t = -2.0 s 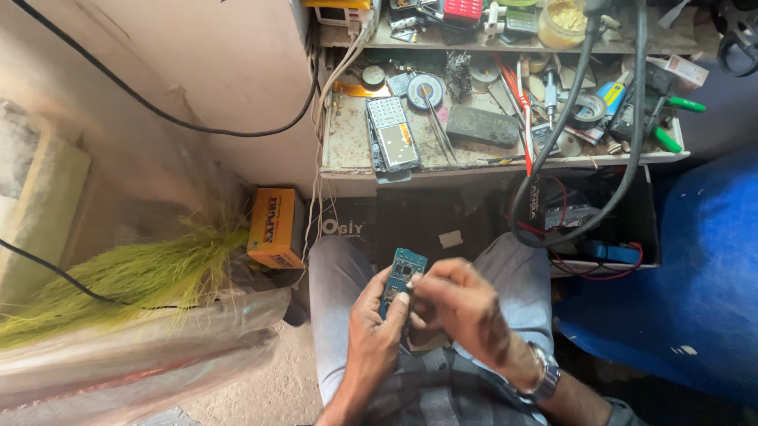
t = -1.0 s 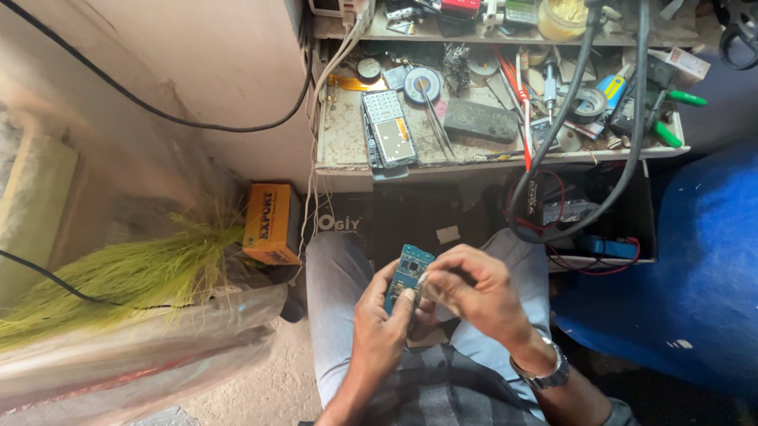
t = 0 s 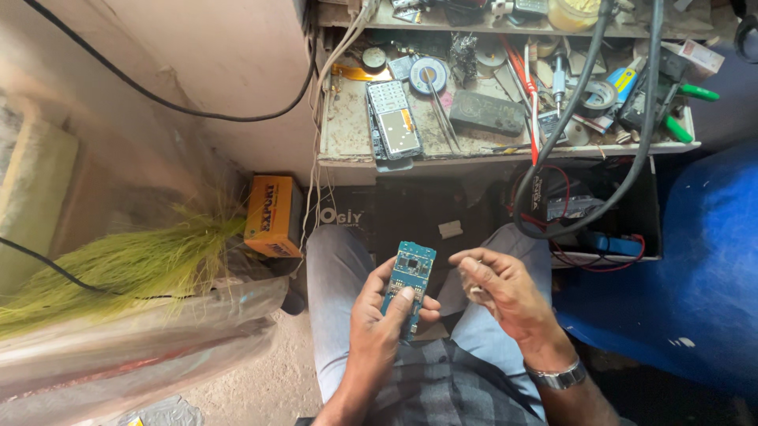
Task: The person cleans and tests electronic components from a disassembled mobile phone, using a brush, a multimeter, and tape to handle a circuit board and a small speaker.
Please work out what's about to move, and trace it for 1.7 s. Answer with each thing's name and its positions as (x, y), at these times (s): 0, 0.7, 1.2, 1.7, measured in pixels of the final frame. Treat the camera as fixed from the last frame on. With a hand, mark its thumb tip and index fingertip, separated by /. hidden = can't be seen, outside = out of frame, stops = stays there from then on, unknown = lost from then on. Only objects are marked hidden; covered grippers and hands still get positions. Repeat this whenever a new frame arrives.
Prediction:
blue circuit board: (409, 279) (420, 285) (415, 285) (405, 312)
small white cleaning rag: (476, 288) (449, 283) (486, 271) hidden
left hand: (408, 289)/(407, 260) (422, 299)/(417, 267) (412, 300)/(413, 271) (398, 322)/(405, 302)
right hand: (469, 264)/(455, 262) (439, 280)/(428, 281) (491, 239)/(469, 248) (631, 55)/(645, 43)

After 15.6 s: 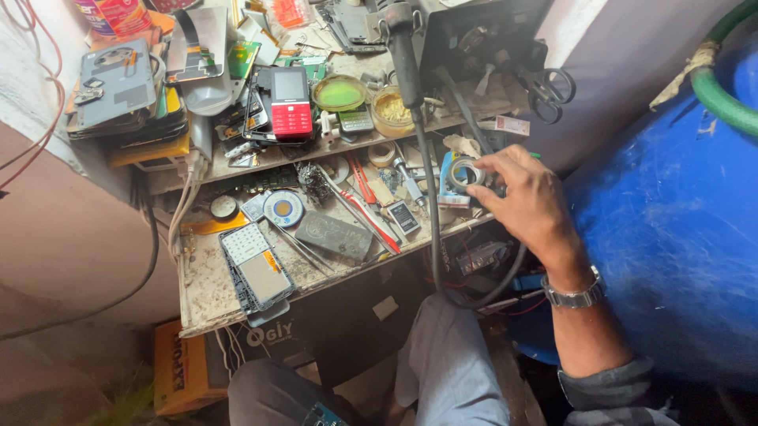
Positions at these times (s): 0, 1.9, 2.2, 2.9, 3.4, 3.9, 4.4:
blue circuit board: hidden hidden outside outside (296, 425) outside (193, 319)
phone board with white keypad: (256, 264) (256, 264) (256, 264) (256, 264) (254, 259) (320, 208) (333, 230)
right hand: (469, 193)/(476, 171) (333, 187)/(331, 163) (330, 182)/(328, 156) (268, 229)/(270, 195) (256, 301)/(268, 247) (340, 222)/(336, 203) (346, 248)/(357, 221)

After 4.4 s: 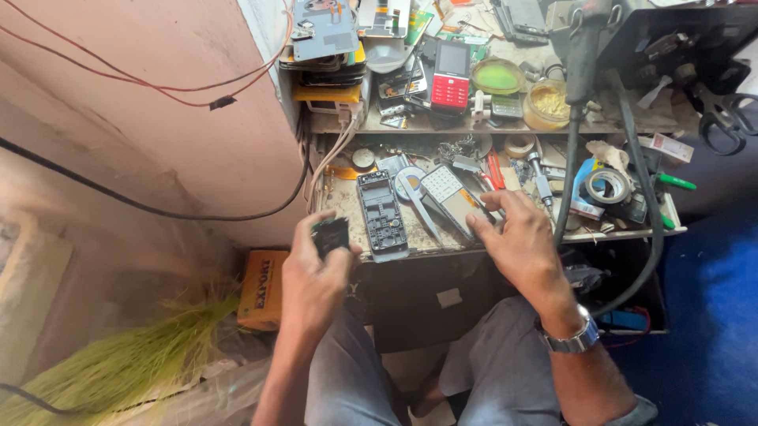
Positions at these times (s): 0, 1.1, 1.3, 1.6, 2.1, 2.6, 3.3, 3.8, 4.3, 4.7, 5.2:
blue circuit board: (332, 238) (361, 214) (370, 215) (361, 214) (333, 232) (301, 253) (340, 386) (346, 385) (345, 386) stops
phone board with white keypad: (457, 201) (463, 195) (476, 194) (487, 193) (482, 196) (384, 210) (354, 214) stops
black phone inner frame: (381, 213) (374, 211) (381, 213) (373, 221) (382, 208) (342, 229) stops
metal tweezers: (420, 208) (420, 208) (420, 208) (420, 208) (420, 208) (420, 208) (416, 201) (403, 202) (398, 226) stops
round blue and white solder wick spool: (411, 182) (411, 182) (411, 182) (411, 182) (411, 182) (411, 182) (411, 182) (411, 182) (415, 184) (398, 200) (398, 200)
left hand: (346, 246)/(327, 213) (389, 227)/(327, 181) (395, 228)/(334, 180) (389, 231)/(327, 181) (402, 238)/(348, 188) (344, 252)/(281, 224) (352, 382)/(347, 366) (359, 375)/(351, 362) (358, 377)/(349, 364) (355, 380)/(346, 368) (354, 379)/(343, 367)
right hand: (469, 220)/(484, 199) (467, 233)/(492, 199) (477, 229)/(504, 198) (488, 230)/(514, 200) (481, 232)/(507, 202) (385, 244)/(412, 213) (415, 225)/(432, 216) (410, 222)/(427, 220) (409, 196)/(424, 167) (452, 172)/(455, 165) (466, 182)/(486, 149)

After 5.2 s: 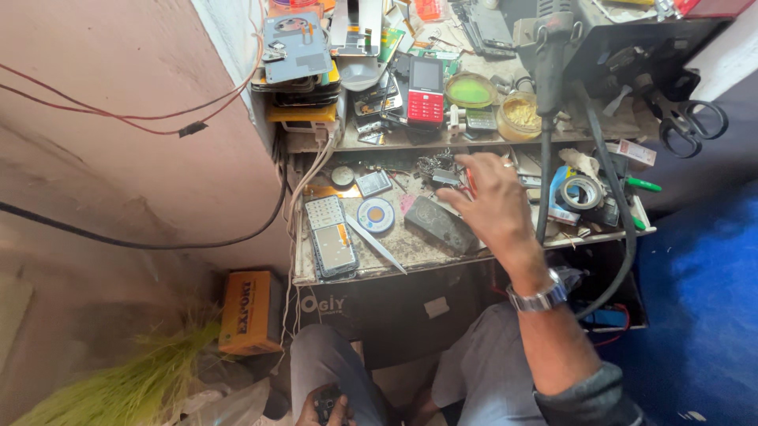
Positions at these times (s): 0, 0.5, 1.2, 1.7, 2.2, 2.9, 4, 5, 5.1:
magnet covered in screws and metal bits: (439, 169) (436, 168) (443, 152) (437, 160) (415, 172) stops
small round pale disc: hidden hidden hidden hidden hidden (453, 153) (517, 171) hidden hidden
left hand: (343, 396)/(332, 384) (343, 394)/(332, 383) (346, 396)/(337, 385) (347, 396)/(338, 385) (345, 393)/(335, 383) (341, 385)/(329, 374) (339, 388)/(327, 377) (338, 382)/(324, 370) (339, 381)/(324, 369)
right hand: (442, 193)/(460, 159) (439, 181)/(444, 144) (458, 158)/(440, 143) (454, 164)/(436, 154) (418, 186)/(419, 151) (497, 166)/(489, 148) (535, 167)/(526, 164) (464, 212)/(470, 206) (458, 217)/(464, 208)

